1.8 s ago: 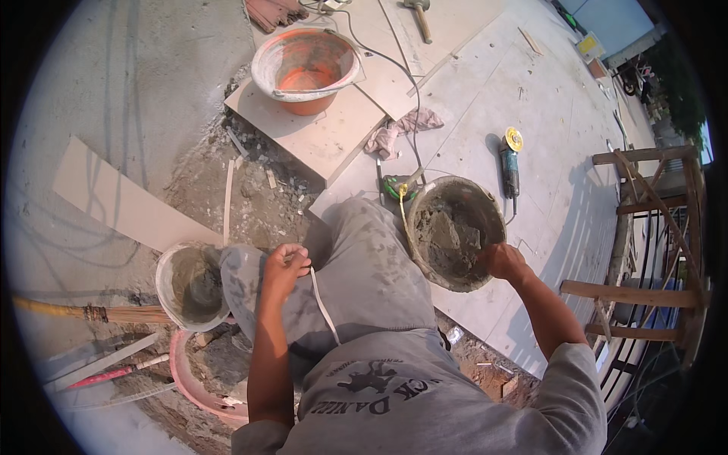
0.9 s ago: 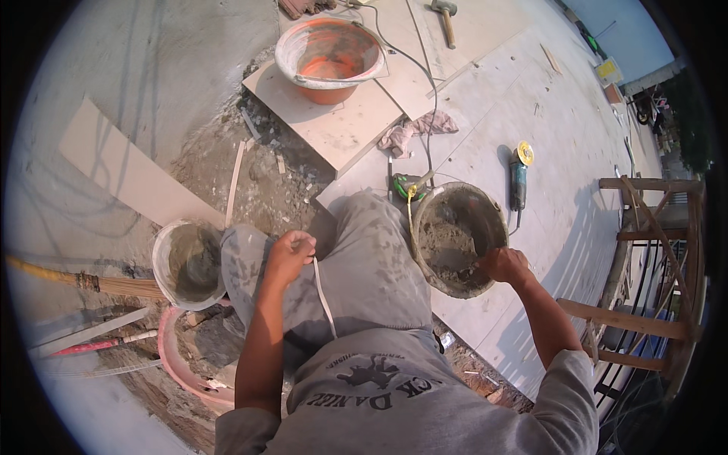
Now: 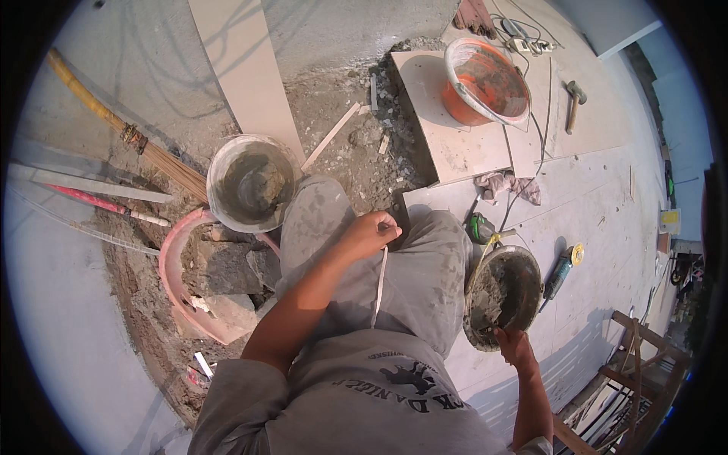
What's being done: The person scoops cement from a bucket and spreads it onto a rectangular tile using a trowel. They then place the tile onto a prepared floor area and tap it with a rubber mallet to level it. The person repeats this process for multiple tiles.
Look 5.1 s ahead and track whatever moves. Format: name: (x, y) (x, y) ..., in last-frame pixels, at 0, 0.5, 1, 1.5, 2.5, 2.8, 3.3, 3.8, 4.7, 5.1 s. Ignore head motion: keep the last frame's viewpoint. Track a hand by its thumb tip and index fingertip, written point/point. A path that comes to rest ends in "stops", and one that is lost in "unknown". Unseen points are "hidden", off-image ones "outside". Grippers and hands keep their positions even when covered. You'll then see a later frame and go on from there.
trowel with wooden handle: (498, 318) (514, 298) (515, 309) (502, 310) (509, 316) (499, 307) (490, 321) (498, 322) (439, 233) (399, 226)
left hand: (398, 230)/(391, 227) (406, 231)/(400, 228) (406, 231)/(400, 227) (406, 233)/(400, 229) outside outside (421, 163)/(432, 158) (427, 161)/(423, 169) (341, 187)/(344, 180) (314, 247)/(309, 232)
right hand: (499, 332)/(502, 335) (522, 317)/(529, 319) (510, 319)/(514, 326) (493, 326)/(503, 330) (514, 327)/(518, 331) (491, 320)/(494, 323) (488, 343)/(494, 333) (494, 350)/(499, 347) (445, 273)/(456, 261) (411, 225)/(412, 235)

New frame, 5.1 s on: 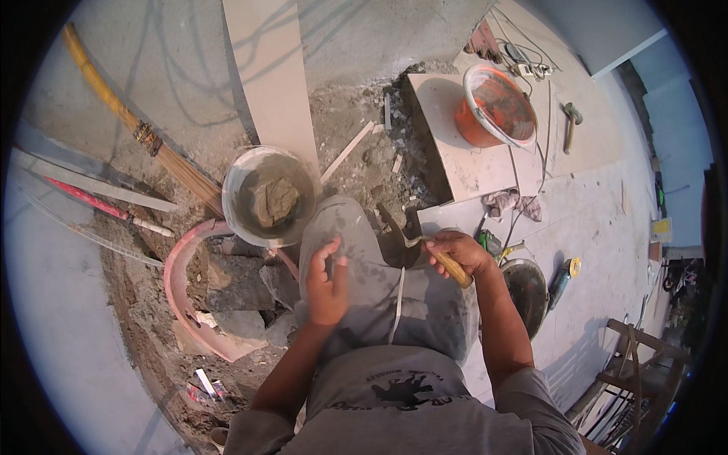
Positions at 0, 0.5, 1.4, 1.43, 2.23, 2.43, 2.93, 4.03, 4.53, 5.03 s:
trowel with wooden handle: (419, 242) (415, 220) (435, 195) (434, 197) (409, 224) (419, 211) (427, 216) (422, 222) (477, 230) (518, 324)
left hand: (340, 261)/(334, 246) (339, 261)/(331, 248) (338, 259)/(332, 245) (337, 259)/(332, 246) (336, 259)/(330, 245) (339, 256)/(333, 242) (337, 255)/(331, 241) (341, 257)/(333, 244) (345, 249)/(339, 237) (350, 236)/(344, 223)
right hand: (430, 241)/(429, 250) (418, 230)/(427, 229) (432, 212)/(442, 211) (431, 214)/(440, 213) (401, 234)/(405, 239) (405, 226)/(409, 227) (414, 219)/(412, 228) (419, 214)/(422, 219) (456, 248)/(465, 244) (509, 340)/(510, 343)

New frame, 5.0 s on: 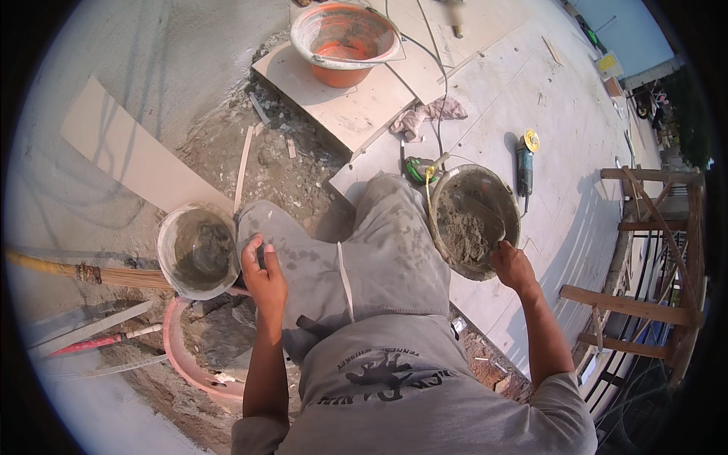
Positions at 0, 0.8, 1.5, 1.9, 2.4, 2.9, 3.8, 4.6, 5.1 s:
trowel with wooden handle: (496, 233) (497, 235) (474, 243) (479, 247) (478, 199) (354, 168) (322, 136) (302, 118) (289, 179)
left hand: (267, 249)/(259, 240) (266, 240)/(256, 233) (273, 232)/(263, 225) (228, 247)/(215, 240) (194, 321)/(180, 327) (244, 328)/(220, 330) (304, 319)/(260, 316) (305, 328)/(261, 327) (305, 330)/(260, 327)
right hand: (495, 254)/(499, 255) (506, 243)/(510, 245) (480, 251)/(487, 255) (496, 265)/(494, 266) (493, 228)/(494, 221) (380, 194)/(387, 183) (329, 154)/(339, 151) (307, 131)/(319, 127) (294, 173)/(307, 175)

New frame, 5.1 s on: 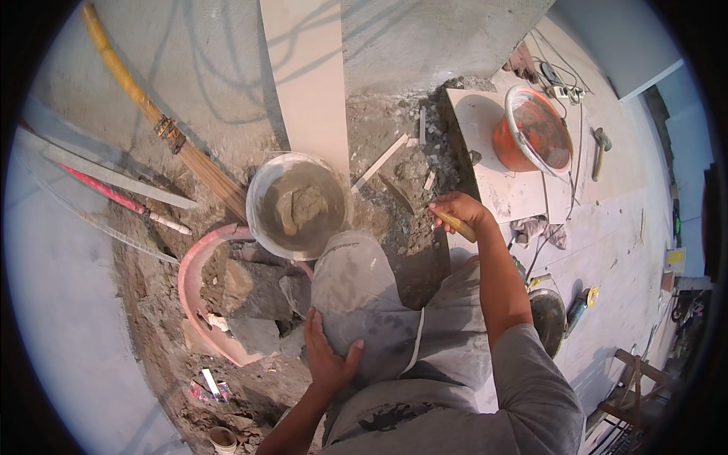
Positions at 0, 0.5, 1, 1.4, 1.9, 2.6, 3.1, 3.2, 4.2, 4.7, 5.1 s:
trowel with wooden handle: (421, 207) (510, 268) (511, 346) (522, 354) (531, 354) (513, 357) (531, 350) (534, 333) (439, 176) (445, 139) (440, 137)
left hand: (358, 343)/(317, 315) (366, 320)/(331, 288) (360, 297)/(329, 267) (359, 292)/(327, 264) (355, 291)/(322, 262) (362, 289)/(332, 261) (290, 259)/(270, 253) (283, 246)/(260, 244) (255, 224)/(243, 230) (258, 223)/(247, 228) (258, 224)/(249, 228)
right hand: (432, 206)/(436, 214) (518, 296)/(522, 294) (518, 357)/(519, 359) (518, 369)/(518, 370) (531, 365)/(529, 367) (514, 362)/(514, 367) (526, 372)/(531, 365) (530, 360)/(535, 352) (439, 172)/(444, 180) (442, 158)/(453, 157) (437, 139)/(440, 148)

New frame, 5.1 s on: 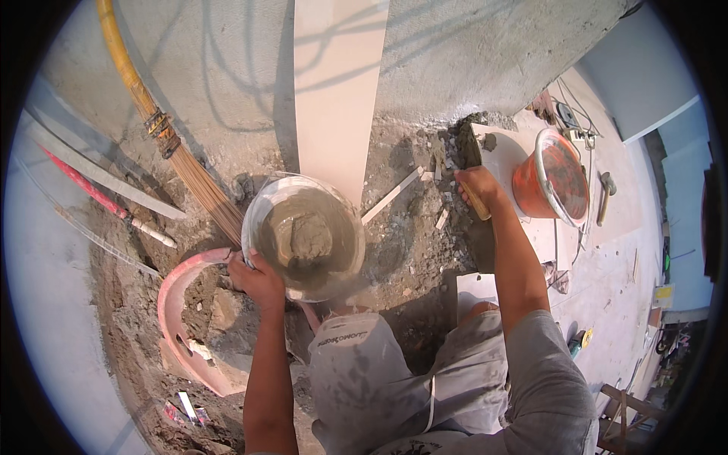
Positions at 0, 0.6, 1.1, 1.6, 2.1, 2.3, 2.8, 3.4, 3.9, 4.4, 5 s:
trowel with wooden handle: (457, 174) (451, 179) (458, 150) (439, 163) (456, 147) (470, 124) (479, 118) (491, 191) (487, 146) (480, 143) (485, 149)
left hand: (252, 252)/(240, 254) (247, 255)/(234, 257) (243, 256)/(229, 259) (243, 256)/(231, 257) (241, 257)/(228, 260) (241, 257)/(227, 259) (242, 257)/(229, 259) (243, 257)/(229, 259) (243, 255)/(232, 258) stops
right hand: (454, 176)/(455, 186) (438, 194)/(449, 193) (443, 159)/(450, 166) (431, 191)/(441, 182) (456, 176)/(461, 177) (482, 147)/(481, 147) (497, 139)/(495, 134) (493, 183)/(484, 188) (489, 139)/(482, 148) (482, 140)/(475, 147) (488, 168)/(489, 166)

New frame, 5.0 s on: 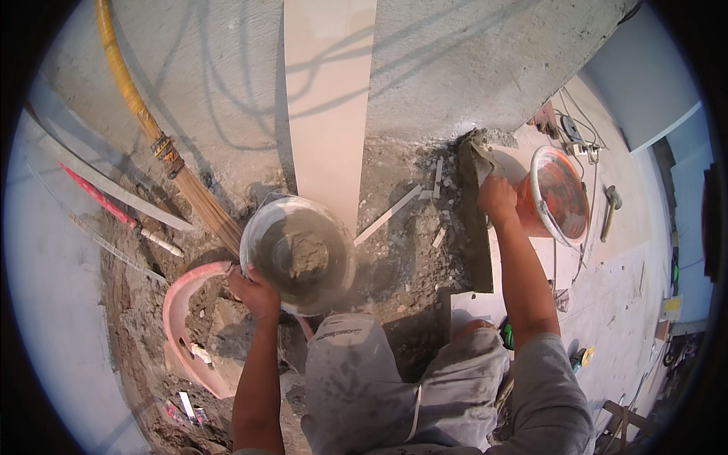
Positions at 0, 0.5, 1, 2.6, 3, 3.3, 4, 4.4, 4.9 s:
trowel with wooden handle: (486, 167) (481, 138) (488, 150) (499, 405) (502, 402) (518, 398) (501, 411) (525, 388) (444, 300)
left hand: (248, 266)/(239, 267) (250, 266)/(240, 267) (251, 267)/(241, 268) (231, 244)/(221, 253) (239, 248)/(228, 254) (244, 253)/(232, 258) (242, 253)/(229, 257) (247, 256)/(236, 261) (248, 264)/(237, 268)
right hand: (487, 188)/(490, 185) (486, 159)/(488, 155) (505, 176)/(505, 172) (505, 417)/(500, 423) (504, 417)/(503, 419) (508, 418)/(510, 417) (502, 429)/(498, 432) (519, 415)/(522, 414) (458, 325)/(463, 324)

